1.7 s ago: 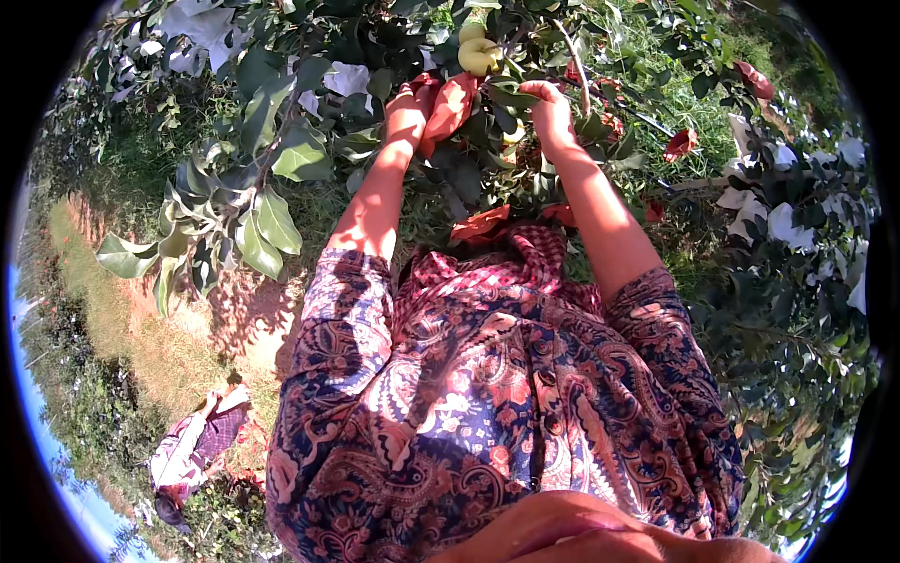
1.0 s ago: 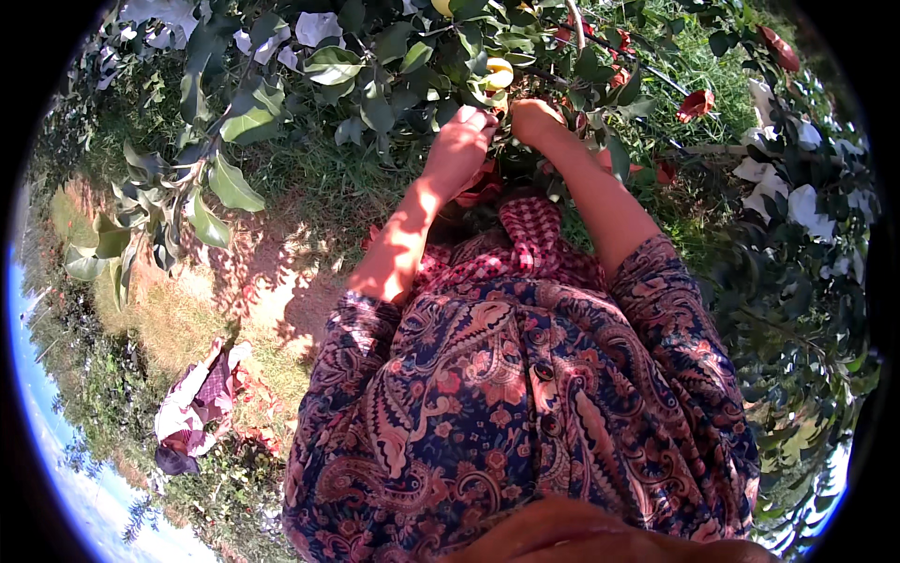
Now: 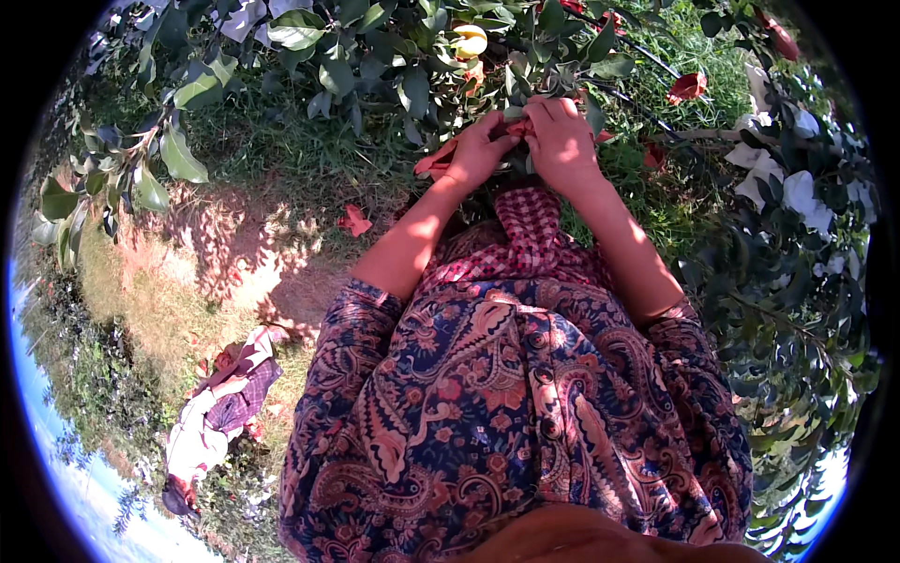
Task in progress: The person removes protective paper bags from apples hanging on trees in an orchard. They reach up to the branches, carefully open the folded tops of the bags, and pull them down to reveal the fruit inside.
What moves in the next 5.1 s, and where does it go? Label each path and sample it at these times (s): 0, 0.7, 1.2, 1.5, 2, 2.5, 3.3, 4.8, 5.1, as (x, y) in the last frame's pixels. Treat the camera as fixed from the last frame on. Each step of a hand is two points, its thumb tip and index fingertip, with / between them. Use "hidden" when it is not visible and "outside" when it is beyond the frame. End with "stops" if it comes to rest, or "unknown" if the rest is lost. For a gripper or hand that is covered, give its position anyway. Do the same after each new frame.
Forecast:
red paper fruit bag: (522, 129) (525, 126) (529, 129) (547, 160) (655, 273) stops
red paper fruit bag: (437, 159) (437, 159) (437, 159) (437, 159) (495, 152) hidden hidden hidden hidden
red paper fruit bag: hidden hidden hidden (563, 89) (563, 89) (563, 89) (545, 90) (535, 113) (546, 107)
left hand: (518, 142)/(517, 121) (497, 114)/(503, 108) (499, 113)/(502, 107) (508, 155)/(512, 149) (481, 168)/(481, 147) (522, 112)/(529, 100) (539, 89)/(534, 82) (512, 124)/(512, 118) (520, 127)/(520, 121)
right hand: (531, 134)/(529, 113) (538, 116)/(535, 107) (549, 92)/(541, 92) (602, 118)/(590, 117) (532, 197)/(525, 195) (539, 105)/(543, 79) (535, 83)/(534, 67) (549, 72)/(542, 70) (568, 68)/(541, 68)

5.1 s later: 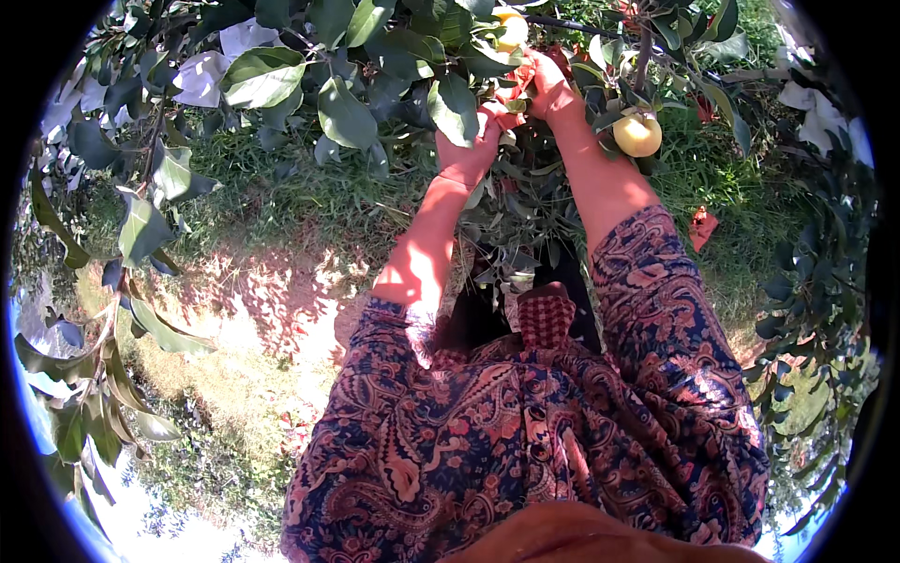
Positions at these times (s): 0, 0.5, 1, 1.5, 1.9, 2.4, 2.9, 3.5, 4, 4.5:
red paper fruit bag: (515, 89) (532, 91) (544, 92) (543, 97) (549, 143) (448, 235) stops
red paper fruit bag: hidden hidden hidden hidden hidden (432, 67) hidden hidden (467, 65) (471, 69)
left hand: (498, 119)/(496, 112) (425, 86)/(423, 82) (439, 102)/(439, 91) (437, 89)/(434, 86) (422, 114)/(413, 100) (445, 116)/(428, 92) (417, 64)/(437, 64) (462, 38)/(477, 43) (448, 32)/(463, 36) (448, 40)/(460, 42)
right hand: (524, 40)/(499, 51) (532, 61)/(512, 59) (554, 71)/(528, 69) (553, 78)/(526, 66) (573, 123)/(560, 128) (440, 149)/(424, 140) (455, 93)/(462, 90) (472, 83)/(472, 80) (489, 60)/(481, 70) (464, 63)/(491, 70)

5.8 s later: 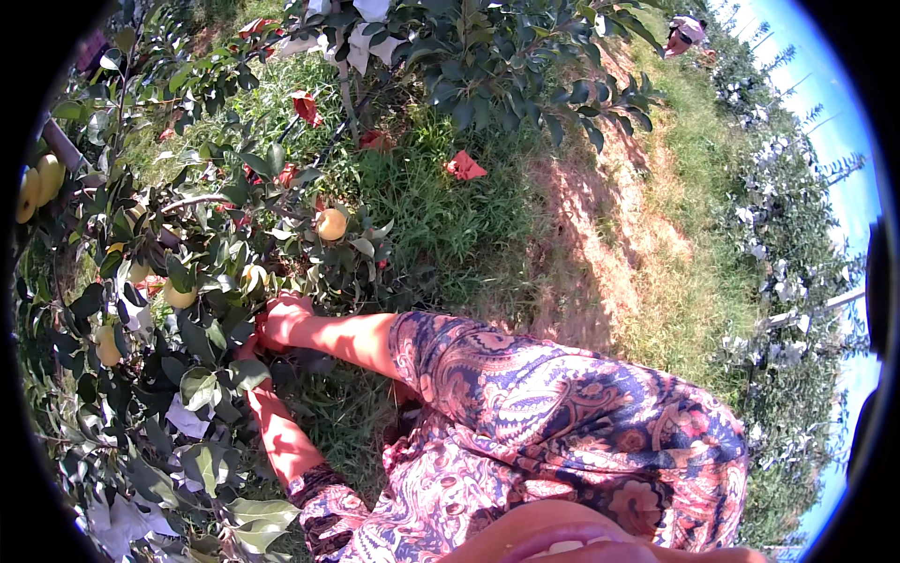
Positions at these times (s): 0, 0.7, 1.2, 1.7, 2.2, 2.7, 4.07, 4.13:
red paper fruit bag: (266, 331) (281, 330) (275, 341) (279, 325) (276, 320) (279, 327) (495, 307) (504, 320)
left hand: (253, 327)/(251, 320) (254, 320)/(258, 312) (252, 327)/(256, 317) (266, 320)/(261, 312) (257, 313)/(252, 305) (257, 322)/(256, 312) (387, 340)/(387, 331) (401, 335)/(400, 327)
right hand: (263, 330)/(274, 319) (267, 314)/(275, 314) (270, 318)/(276, 315) (278, 302)/(282, 293) (275, 301)/(275, 290) (275, 294)/(274, 296) (505, 301)/(498, 299) (521, 319)/(516, 315)

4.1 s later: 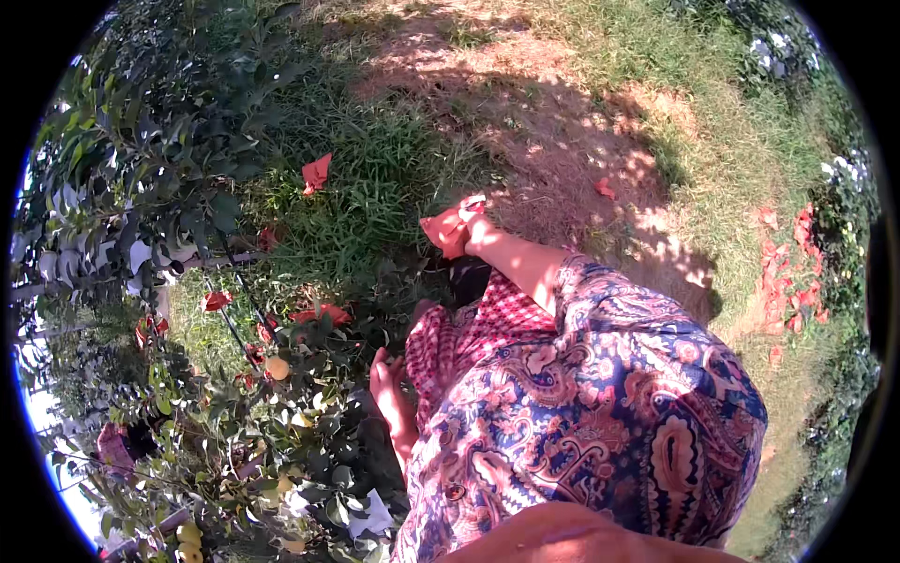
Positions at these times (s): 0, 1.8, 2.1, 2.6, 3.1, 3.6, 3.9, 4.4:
red paper fruit bag: (305, 315) (305, 315) (305, 315) (316, 339) (308, 328) (314, 326) (327, 311) (328, 312)
left hand: (380, 356)/(384, 343) (309, 298)/(305, 295) (327, 313)/(321, 322) (344, 322)/(341, 326) (335, 311)/(334, 317) (346, 309)/(346, 315) (346, 312)/(347, 318) (338, 315)/(341, 316)
right hand: (466, 203)/(461, 204) (300, 309)/(303, 318) (307, 328)/(309, 336) (330, 317)/(326, 325) (328, 316)/(327, 319) (320, 316)/(316, 326) (317, 318)/(313, 325) (315, 328)/(315, 323)

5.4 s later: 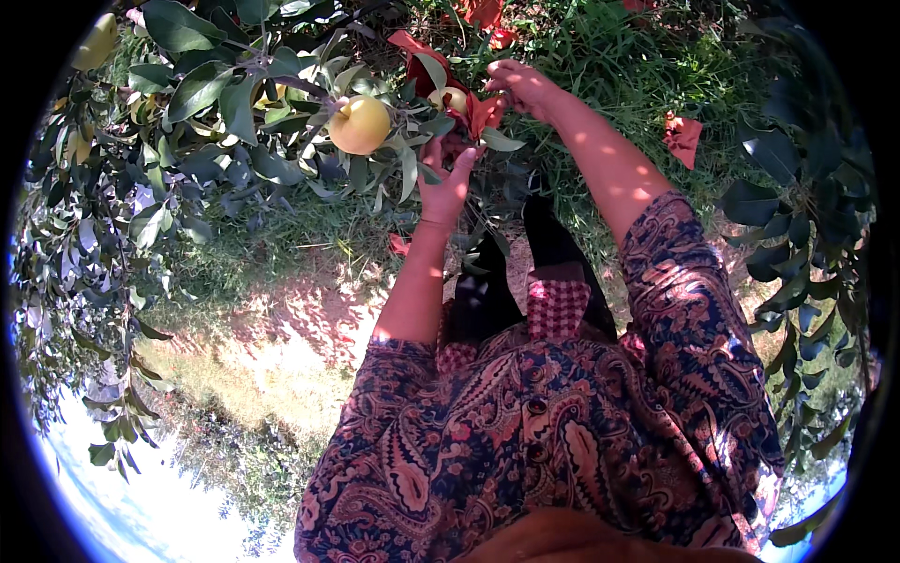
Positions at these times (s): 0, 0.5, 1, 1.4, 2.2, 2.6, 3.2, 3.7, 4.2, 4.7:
red paper fruit bag: (426, 65) (451, 89) (547, 57) (603, 56) stops
red paper fruit bag: (484, 114) (474, 157) (484, 125) (485, 103) (496, 105) (503, 106) (533, 213) stops
left hand: (469, 150)/(456, 127) (455, 154)/(453, 135) (447, 143)/(452, 131) (462, 158)/(454, 138) (473, 153)/(465, 145) (458, 162)/(454, 159) (496, 236)/(499, 219) (450, 210)/(455, 203) (505, 160)/(506, 150) (485, 148)/(470, 131)
right hand: (484, 68)/(481, 75) (470, 89)/(471, 103) (560, 75)/(550, 71) (493, 131)/(480, 118) (487, 137)/(480, 121) (528, 72)/(530, 79) (530, 154)/(534, 147) (512, 163)/(508, 156) (515, 114)/(512, 101) (482, 111)/(464, 101)

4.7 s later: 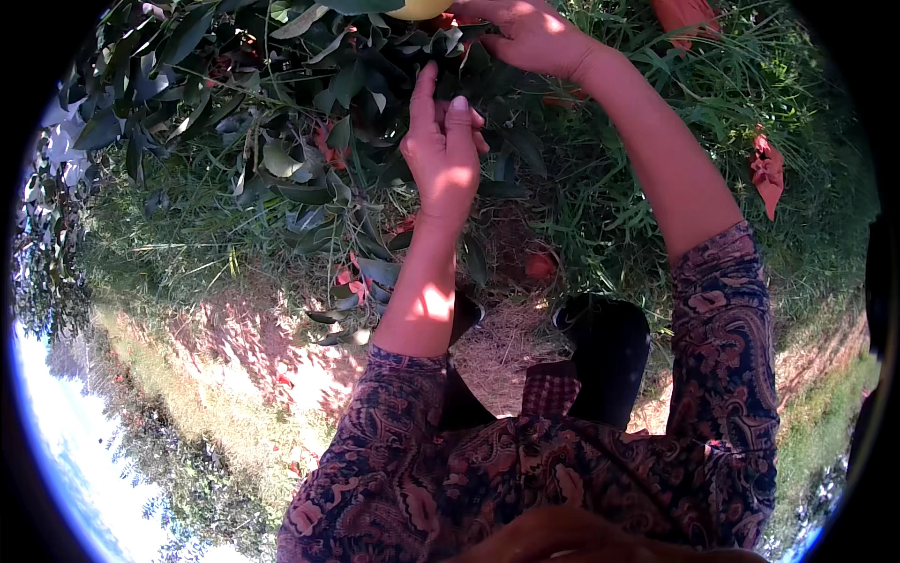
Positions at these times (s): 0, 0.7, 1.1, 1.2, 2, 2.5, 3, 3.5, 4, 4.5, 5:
red paper fruit bag: (453, 21) (479, 73) (463, 80) (454, 78) (494, 63) (609, 53) (423, 225) hidden hidden hidden hidden
left hand: (465, 104)/(441, 73) (450, 61)/(434, 51) (433, 55)/(433, 49) (419, 55)/(422, 47) (464, 89)/(465, 81) (515, 192)/(530, 186) (385, 317)/(375, 300) (211, 55)/(209, 40) (244, 25)/(235, 10) (232, 12)/(237, 2) (241, 1)/outside
right hand: (468, 31)/(434, 4) (486, 28)/(460, 3) (470, 41)/(466, 13) (469, 29)/(473, 8) outside (629, 6)/outside (310, 123)/(280, 107) (198, 73)/(201, 53) outside (241, 0)/outside outside

